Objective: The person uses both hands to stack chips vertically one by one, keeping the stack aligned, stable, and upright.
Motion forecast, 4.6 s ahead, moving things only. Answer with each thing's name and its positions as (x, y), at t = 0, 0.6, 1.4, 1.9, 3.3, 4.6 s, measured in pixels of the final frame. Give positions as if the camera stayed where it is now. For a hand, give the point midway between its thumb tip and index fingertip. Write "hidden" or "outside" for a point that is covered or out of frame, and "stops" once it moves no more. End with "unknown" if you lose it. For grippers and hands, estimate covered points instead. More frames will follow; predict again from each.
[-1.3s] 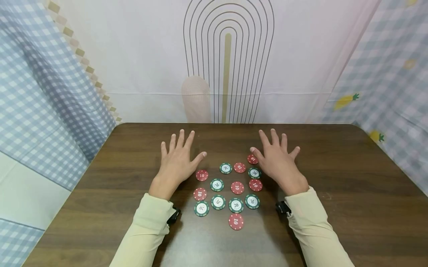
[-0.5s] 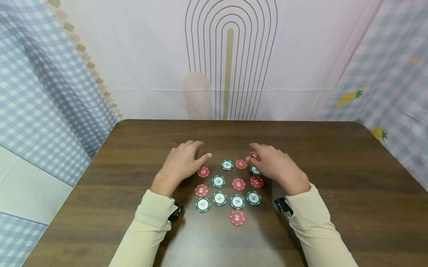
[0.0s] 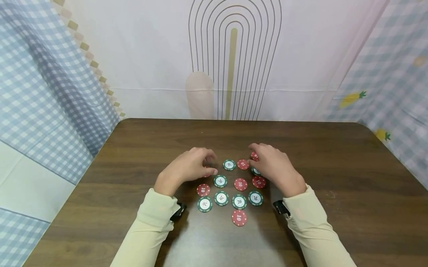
red poker chip: (243, 165) (243, 165) (242, 165) (241, 166) (226, 170) (221, 181)
left hand: (218, 167) (220, 179) (223, 182) (222, 183) (221, 182) (218, 181)
right hand: (251, 156) (245, 165) (243, 168) (244, 169) (231, 173) (227, 183)

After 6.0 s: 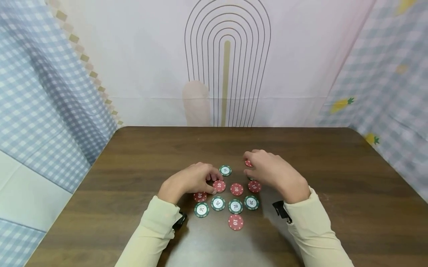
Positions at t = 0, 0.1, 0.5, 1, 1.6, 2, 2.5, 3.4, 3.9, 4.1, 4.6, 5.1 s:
green and white poker chip: (251, 177) (251, 177) (251, 177) (250, 173) (250, 174) (248, 171) (243, 169) (223, 178) (218, 185) stops
right hand: (246, 168) (249, 168) (252, 173) (252, 175) (253, 179) (250, 172) (244, 171) (223, 179) (216, 183) (215, 184) (217, 187) (220, 188)

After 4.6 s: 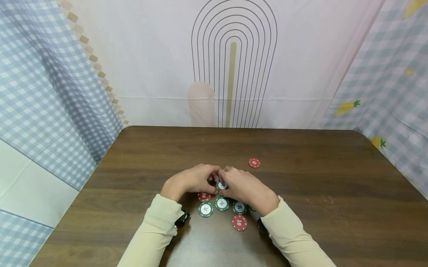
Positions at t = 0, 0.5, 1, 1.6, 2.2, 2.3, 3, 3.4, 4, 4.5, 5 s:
red poker chip: (254, 163) (254, 163) (254, 163) (253, 163) (252, 163) (252, 164) (252, 167) (253, 170) (252, 173) (241, 171) (224, 177)
right hand: (221, 187) (224, 188) (226, 178) (242, 163) (251, 164) (252, 165) (253, 168) (256, 171) (253, 174) (243, 174) (227, 180)

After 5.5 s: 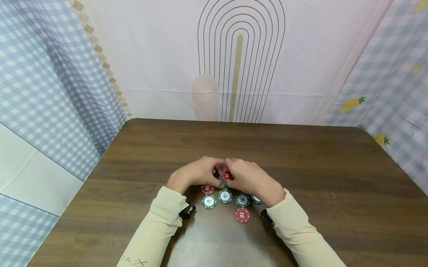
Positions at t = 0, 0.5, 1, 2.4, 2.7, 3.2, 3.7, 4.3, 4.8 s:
red poker chip: hidden hidden hidden hidden hidden (252, 176) (238, 169) (227, 178) (226, 178)
right hand: (228, 175) (229, 173) (233, 167) (262, 186) (260, 184) (252, 176) (239, 172) (230, 179) (228, 180)

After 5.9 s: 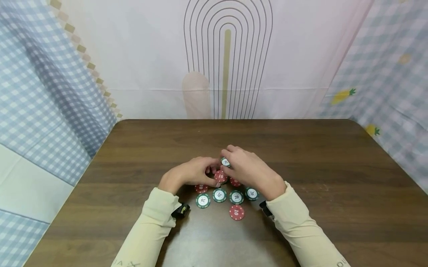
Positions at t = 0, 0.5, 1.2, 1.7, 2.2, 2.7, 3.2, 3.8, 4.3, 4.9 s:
green and white poker chip: (226, 162) (226, 162) (226, 165) (227, 167) (229, 169) (229, 167) (222, 171) (220, 174) stops
right hand: (224, 164) (224, 159) (226, 166) (227, 169) (231, 168) (229, 168) (222, 171) (218, 175) (217, 175) (222, 172)

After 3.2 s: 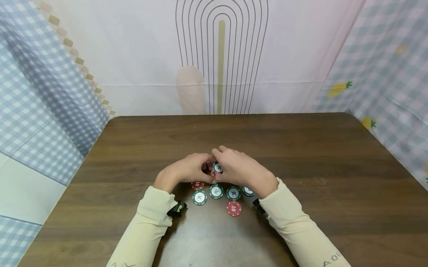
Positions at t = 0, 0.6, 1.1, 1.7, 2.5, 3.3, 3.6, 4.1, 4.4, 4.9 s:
green and white poker chip: (248, 191) (248, 191) (248, 191) (248, 191) (248, 191) hidden hidden hidden (231, 170) (207, 162)
right hand: (218, 168) (215, 172) (213, 172) (218, 170) (235, 175) (249, 195) (248, 193) (241, 180) (231, 171) (211, 164)

